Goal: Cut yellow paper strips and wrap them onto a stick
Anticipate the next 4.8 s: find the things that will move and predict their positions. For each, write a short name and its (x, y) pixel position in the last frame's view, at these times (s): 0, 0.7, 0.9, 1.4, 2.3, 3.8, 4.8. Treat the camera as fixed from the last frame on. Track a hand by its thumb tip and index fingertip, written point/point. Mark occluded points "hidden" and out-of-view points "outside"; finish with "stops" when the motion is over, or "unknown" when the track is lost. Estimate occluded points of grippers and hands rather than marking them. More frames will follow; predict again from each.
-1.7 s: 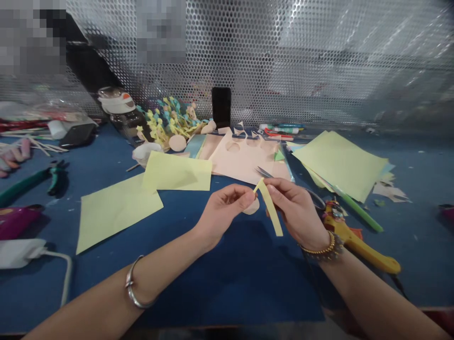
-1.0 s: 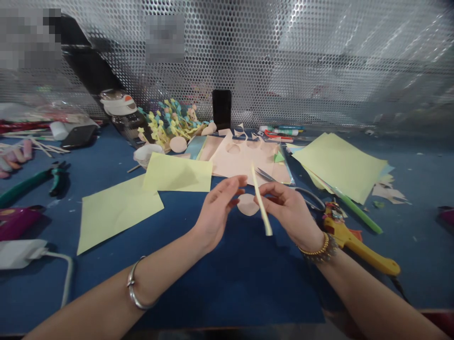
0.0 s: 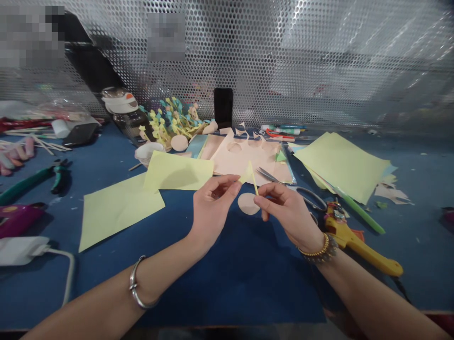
stick with yellow paper strip: (253, 177) (247, 185) (245, 184) (258, 194) (248, 187) stops
left hand: (240, 185)/(238, 178) (251, 191)/(245, 181) (250, 190)/(244, 180) (259, 204)/(254, 185) (251, 192)/(239, 177) (252, 192)/(249, 188) (252, 193)/(249, 190)
right hand: (254, 198)/(257, 197) (250, 203)/(250, 204) (250, 202)/(248, 197) (259, 197)/(258, 187) (272, 177)/(256, 195) (253, 198)/(254, 193) (250, 200)/(255, 195)

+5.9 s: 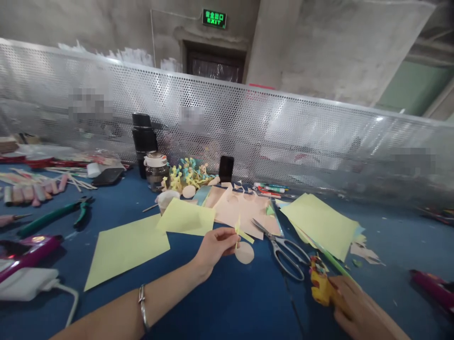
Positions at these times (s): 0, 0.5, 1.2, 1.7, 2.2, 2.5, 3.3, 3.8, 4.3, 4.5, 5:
stick with yellow paper strip: (238, 231) (230, 227) (238, 219) (239, 222) (240, 222) (240, 221) (240, 221) (240, 221) (240, 221) (241, 221) (247, 224)
yellow hot glue gun: (323, 285) (326, 225) (275, 235) (273, 236) (273, 237) (273, 238) (273, 237) (274, 237) (328, 237) (330, 278) (309, 271)
left hand: (242, 234)/(239, 235) (233, 229)/(231, 231) (241, 224)/(238, 225) (242, 226)/(240, 226) (242, 226)/(240, 227) (242, 227)/(240, 227) (242, 227)/(240, 227) (242, 227)/(240, 227) (242, 227)/(240, 227) (242, 227)/(241, 227) (248, 232)/(249, 234)
right hand: (338, 302)/(323, 283) (305, 238)/(304, 237) (265, 243)/(261, 248) (264, 242)/(264, 250) (263, 243)/(266, 256) (263, 243)/(267, 257) (262, 243)/(269, 257) (263, 243)/(267, 256) (320, 265)/(315, 243) (334, 293)/(332, 273) (259, 226)/(257, 224)

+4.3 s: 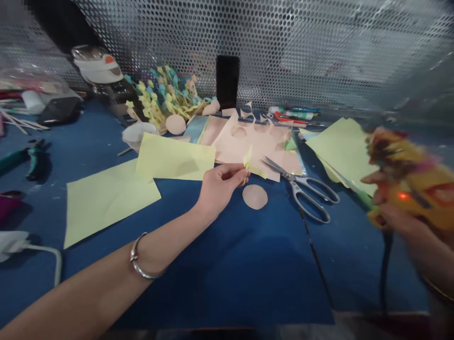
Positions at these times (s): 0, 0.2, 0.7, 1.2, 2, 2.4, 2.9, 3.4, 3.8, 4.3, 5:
stick with yellow paper strip: (248, 162) (248, 162) (259, 167) (262, 170) (261, 168) (262, 168) (263, 169) (265, 169) (266, 169) (268, 173) (268, 173)
yellow hot glue gun: (411, 184) (358, 220) (367, 238) stops
left hand: (250, 171)/(247, 170) (250, 171)/(249, 170) (262, 179)/(261, 181) (263, 182)/(261, 178) (262, 180)/(259, 178) (262, 181)/(258, 178) (261, 182)/(259, 177) (263, 182)/(259, 179) stops
right hand: (369, 218)/(371, 192) (357, 233)/(361, 215) (282, 170)/(277, 168) (268, 181)/(268, 180) (267, 182)/(268, 183) (268, 183)/(268, 182) (267, 184)/(266, 182) (266, 185)/(263, 183) (266, 186)/(262, 183) (271, 180)/(265, 179) (269, 181)/(266, 180)

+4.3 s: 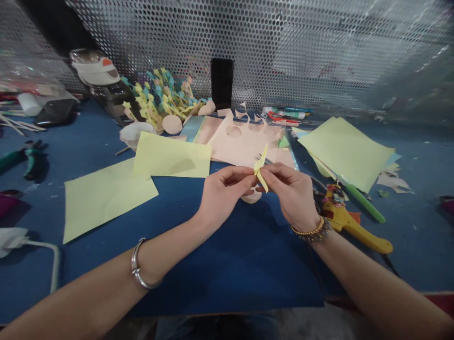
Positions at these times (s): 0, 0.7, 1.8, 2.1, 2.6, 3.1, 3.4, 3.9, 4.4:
stick with yellow paper strip: (260, 167) (259, 168) (261, 165) (261, 166) (266, 163) (267, 162) (266, 163) (263, 164) (257, 159)
left hand: (257, 177)/(253, 174) (257, 176)/(253, 175) (254, 173)/(257, 170) (255, 173)/(258, 171) (252, 173)/(251, 161) (259, 180)/(256, 168) (259, 183)/(256, 170) (260, 182)/(257, 176) (257, 178)/(255, 173)
right hand: (262, 173)/(257, 173) (260, 175)/(257, 174) (262, 172)/(260, 171) (262, 173)/(259, 171) (264, 171)/(263, 169) (267, 168)/(266, 167) (265, 169)/(265, 169) (264, 171)/(262, 171) (260, 174)/(257, 173)

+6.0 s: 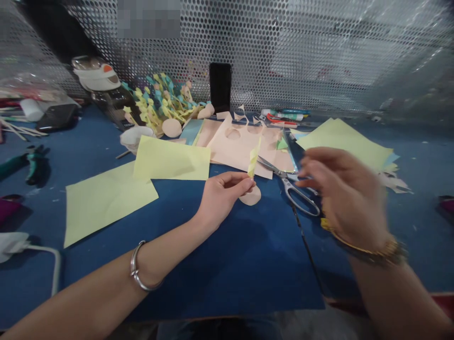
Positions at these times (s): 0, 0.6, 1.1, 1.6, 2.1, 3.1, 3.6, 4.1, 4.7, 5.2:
stick with yellow paper strip: (253, 162) (250, 159) (245, 159) (248, 160) (249, 158) (249, 159) (250, 158) (251, 159) (256, 162) (259, 165)
yellow hot glue gun: (326, 224) (348, 217) (334, 161) (305, 181) (306, 180) (306, 180) (333, 202) (353, 218) (360, 228) (360, 228)
left hand: (254, 179)/(253, 180) (253, 177)/(252, 179) (249, 175)/(249, 177) (249, 175)/(249, 178) (249, 176)/(249, 179) (249, 176)/(249, 180) (250, 176)/(250, 180) (253, 178)/(251, 180) (258, 182)/(258, 184) (261, 184)/(262, 187)

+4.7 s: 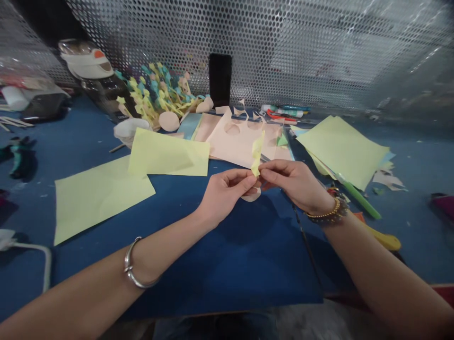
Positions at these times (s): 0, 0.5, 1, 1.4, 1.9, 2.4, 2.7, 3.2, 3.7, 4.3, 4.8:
stick with yellow paper strip: (257, 158) (260, 161) (261, 162) (262, 162) (262, 162) (262, 162) (262, 160) (266, 162) (272, 202) (262, 162) (258, 167)
left hand: (259, 178)/(258, 180) (262, 180)/(262, 183) (263, 183)/(261, 184) (262, 181)/(260, 183) (262, 182)/(260, 184) (261, 181)/(258, 183) (261, 182)/(253, 177) (269, 189)/(258, 178) (278, 231)/(263, 202) (264, 186)/(253, 169) (260, 189)/(251, 174)
right hand: (260, 173)/(255, 171) (262, 176)/(257, 175) (261, 176)/(258, 175) (261, 177)/(258, 176) (261, 177)/(257, 178) (260, 179)/(257, 177) (260, 179)/(259, 179) (265, 183)/(260, 182) (270, 224)/(264, 212) (261, 182)/(258, 176) (257, 187)/(256, 181)

